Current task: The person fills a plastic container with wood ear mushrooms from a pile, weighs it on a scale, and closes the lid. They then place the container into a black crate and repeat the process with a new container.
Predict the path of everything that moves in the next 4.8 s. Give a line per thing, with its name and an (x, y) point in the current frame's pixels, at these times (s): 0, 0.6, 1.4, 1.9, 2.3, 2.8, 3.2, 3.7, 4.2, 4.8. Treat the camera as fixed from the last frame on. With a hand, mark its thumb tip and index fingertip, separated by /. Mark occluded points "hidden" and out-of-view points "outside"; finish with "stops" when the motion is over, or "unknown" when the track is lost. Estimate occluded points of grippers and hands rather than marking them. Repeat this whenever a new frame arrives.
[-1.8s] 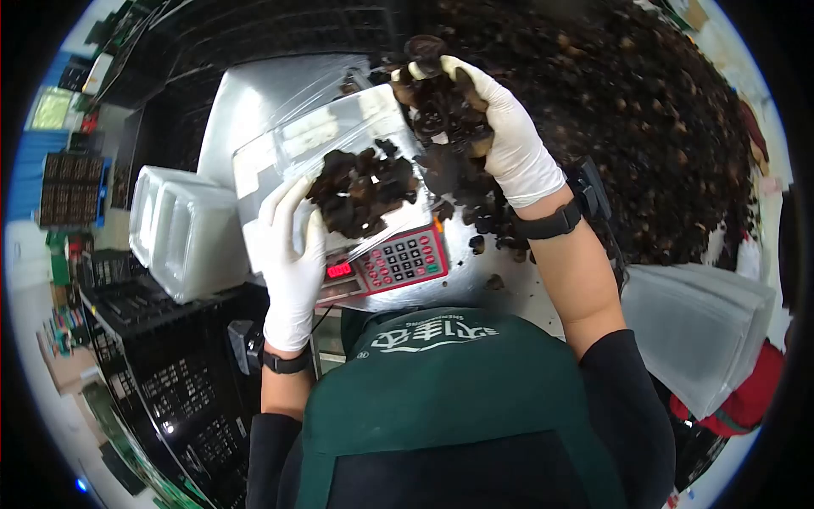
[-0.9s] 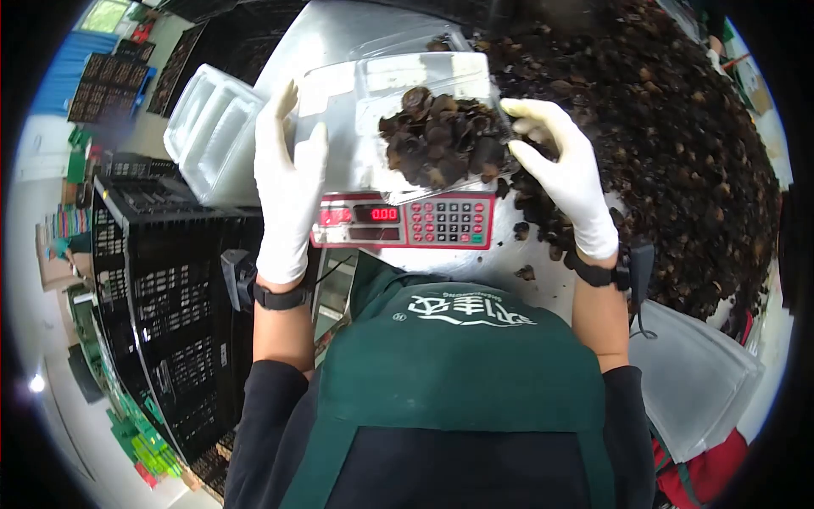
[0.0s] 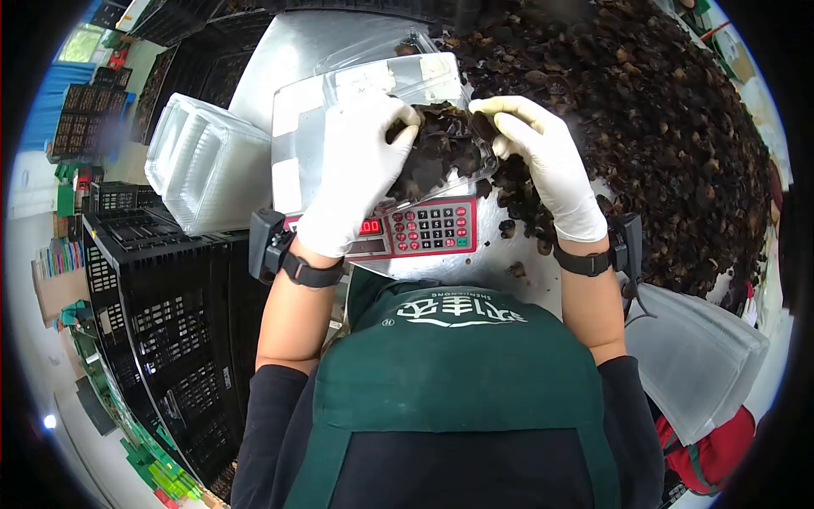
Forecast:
clear plastic clamshell container: (413, 127) (413, 127) (413, 127) (405, 118) (417, 140) (415, 139) (411, 146) (415, 159) (264, 211) (247, 229)
wood ear mushroom piece: (481, 126) (460, 129) (570, 228) (529, 200) hidden hidden hidden hidden (390, 216) hidden
left hand: (414, 129)/(417, 118) (408, 114)/(407, 84) (292, 99)/(285, 77) (332, 84)/(314, 52) (332, 166)/(337, 114) (362, 192)/(340, 150) (348, 195)/(335, 156) (344, 244)/(303, 186) (197, 287)/(210, 232) (233, 356)/(180, 275)
right hand: (499, 119)/(479, 111) (468, 94)/(431, 106) (591, 205)/(561, 207) (495, 202)/(479, 185) (443, 216)/(424, 188) (491, 153)/(483, 149) (488, 163)/(481, 164) (483, 175)/(476, 164) (355, 173)/(339, 177) (341, 292)/(353, 300)

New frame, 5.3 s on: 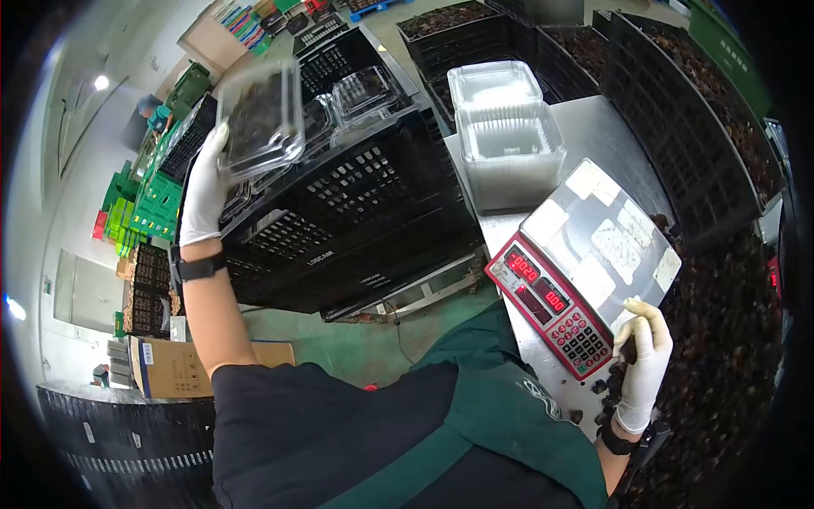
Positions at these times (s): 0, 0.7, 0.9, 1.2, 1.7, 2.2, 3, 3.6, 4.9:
clear plastic clamshell container: hidden hidden hidden (574, 87) (631, 275) (625, 270) (626, 266) (623, 267) (630, 270)
handful of wood ear mushrooms: hidden hidden hidden hidden hidden (687, 408) (634, 297) (634, 297) hidden
left hand: (219, 125)/(240, 115) (519, 168)/(523, 153) (514, 153)/(509, 143) (556, 141)/(558, 126) (607, 319)/(617, 319) (608, 273)/(622, 264) (596, 274)/(627, 246) (600, 274)/(625, 255) (613, 272)/(621, 258)
right hand: (641, 315)/(627, 305) (626, 373)/(618, 362) (620, 410)/(618, 400) (633, 464)/(646, 463) (668, 418)/(694, 413) (698, 404)/(699, 396) (682, 359)/(700, 348) (672, 414)/(694, 407) (644, 282)/(650, 265)

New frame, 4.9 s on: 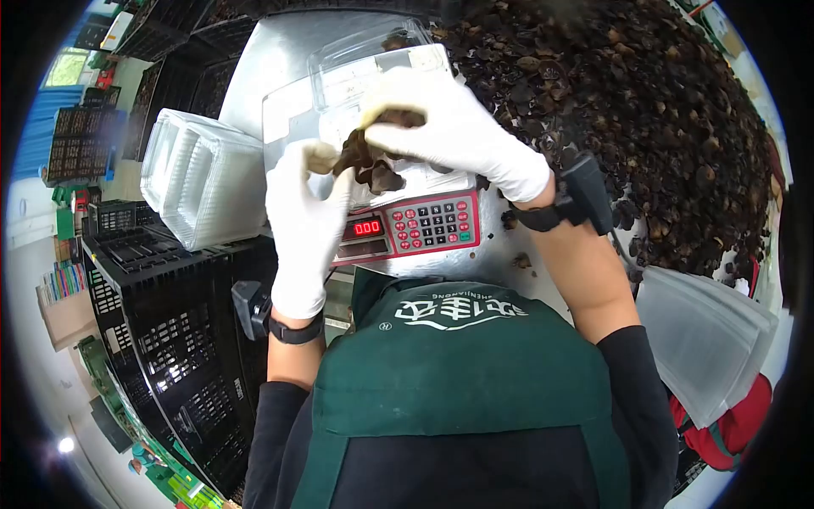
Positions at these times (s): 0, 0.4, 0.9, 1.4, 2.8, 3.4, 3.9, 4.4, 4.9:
handful of wood ear mushrooms: (392, 127) (407, 139) (407, 139) (407, 139) (407, 139) (407, 139) hidden hidden hidden
handful of wood ear mushrooms: hidden hidden hidden hidden hidden (560, 162) (567, 161) (413, 129) (398, 142)
left hand: (346, 171)/(330, 155) (370, 208)/(350, 190) (471, 298)/(483, 271) (379, 141)/(383, 122) (349, 144)/(359, 120) (361, 144)/(362, 116) (360, 145)/(360, 106) (386, 140)/(373, 91) (275, 138)/(259, 110)
right hand: (376, 141)/(365, 116) (467, 171)/(451, 128) (601, 319)/(596, 312) (570, 268)/(571, 250) (575, 210)/(576, 186) (562, 170)/(573, 138) (579, 167)/(569, 140) (450, 140)/(418, 118) (451, 112)/(437, 76)

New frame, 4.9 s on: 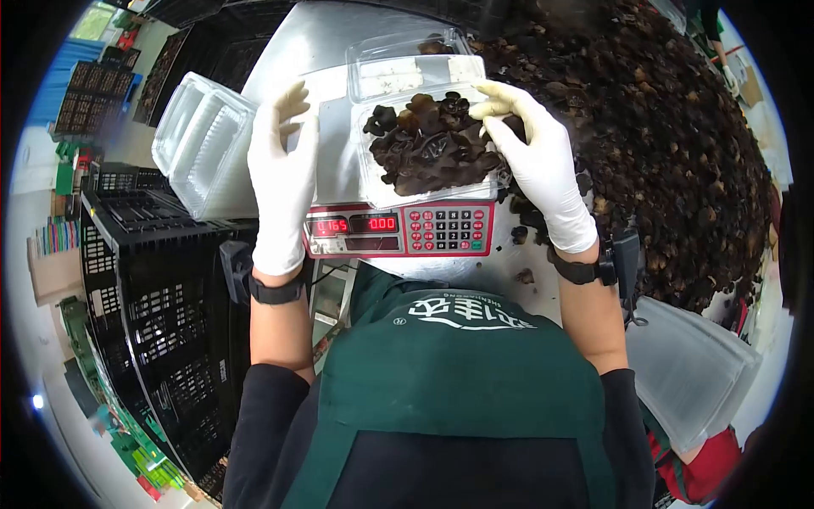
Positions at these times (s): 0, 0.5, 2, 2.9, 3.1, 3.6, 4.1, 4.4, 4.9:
clear plastic clamshell container: (426, 125) (426, 125) (427, 142) (433, 146) (438, 143) (446, 156) (118, 356) (159, 402) hidden
left hand: (312, 117)/(301, 86) (331, 77)/(316, 48) (377, 190)/(349, 142) (382, 199)/(343, 142) (260, 162)/(231, 124) (395, 151)/(394, 122) (103, 408)/(94, 385) (159, 423)/(155, 413) (229, 202)/(222, 191)
right hand: (490, 123)/(482, 86) (494, 95)/(487, 71) (504, 176)/(495, 136) (517, 165)/(514, 131) (579, 162)/(572, 140) (472, 205)/(458, 218) (410, 236)/(406, 230) (436, 214)/(420, 219) (469, 216)/(452, 213)

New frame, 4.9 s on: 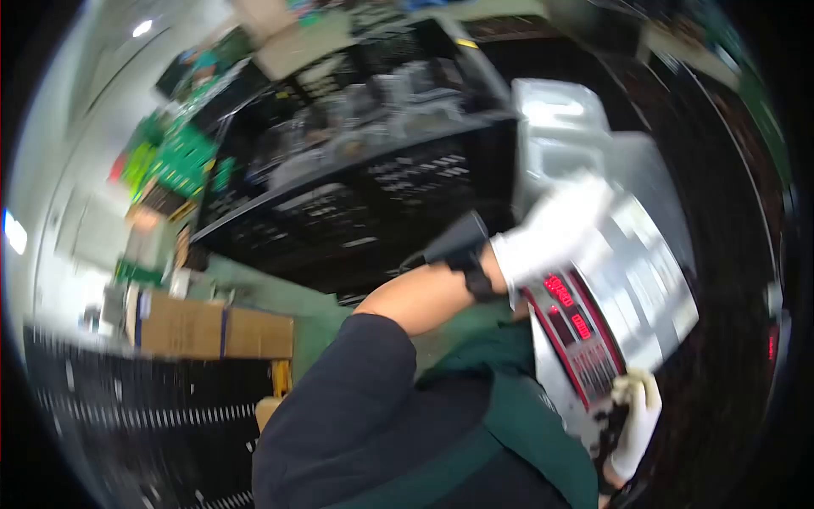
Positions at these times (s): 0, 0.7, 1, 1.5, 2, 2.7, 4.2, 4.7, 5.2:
clear plastic clamshell container: hidden hidden (654, 162) (658, 308) (652, 310) (657, 316) (670, 330) (659, 314) (659, 314)
handful of wood ear mushrooms: hidden hidden hidden (632, 388) (657, 406) (654, 338) stops
left hand: (589, 220)/(594, 209) (583, 177)/(581, 171) (643, 205)/(645, 192) (635, 348)/(661, 342) (635, 310)/(653, 310) (635, 325)/(652, 324) (682, 348)/(677, 354) (651, 332)/(668, 330) (655, 337)/(673, 329)
right hand: (635, 382)/(629, 371) (613, 457)/(614, 449) (607, 437)/(643, 425) (640, 397)/(648, 392) (686, 398)/(684, 389) (701, 354)/(695, 339) (630, 457)/(650, 456) (621, 463)/(628, 461) (656, 434)/(665, 432)

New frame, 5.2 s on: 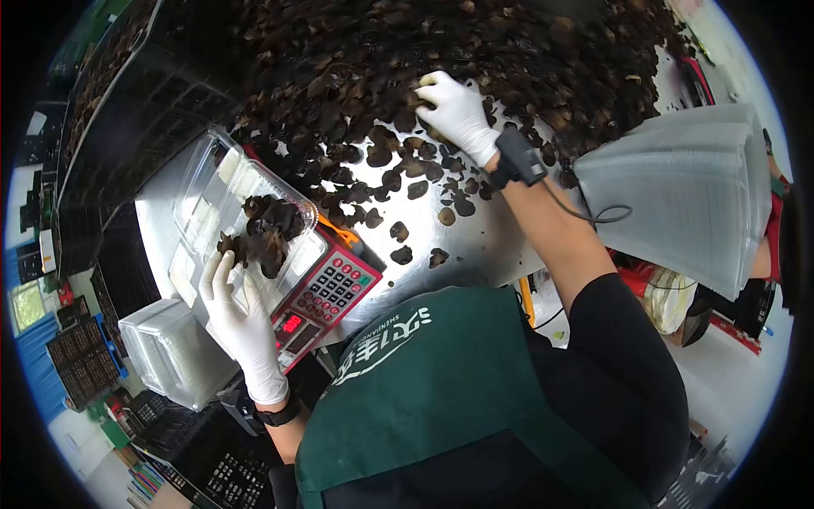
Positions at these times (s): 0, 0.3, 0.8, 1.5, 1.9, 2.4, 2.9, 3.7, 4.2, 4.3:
handful of wood ear mushrooms: (430, 112) (447, 113) (280, 154) (260, 235) stops
wood ear mushroom piece: hidden hidden hidden (279, 298) (307, 300) (329, 290) (346, 279) (262, 278) hidden hidden
left hand: (247, 274)/(229, 251) (230, 290)/(215, 269) (254, 285)/(238, 270) (283, 311)/(297, 304) (302, 309)/(321, 304) (321, 300)/(344, 298) (337, 287)/(358, 283) (265, 288)/(267, 267) (250, 283)/(226, 254) (250, 281)/(226, 252)
right hand: (418, 110)/(414, 95) (421, 83)/(420, 85) (225, 166)/(226, 174) (244, 267)/(205, 246) (306, 318)/(286, 299) (339, 290)/(308, 281) (360, 275)/(327, 264) (453, 136)/(449, 90) (462, 107)/(462, 101) (447, 123)/(450, 117)

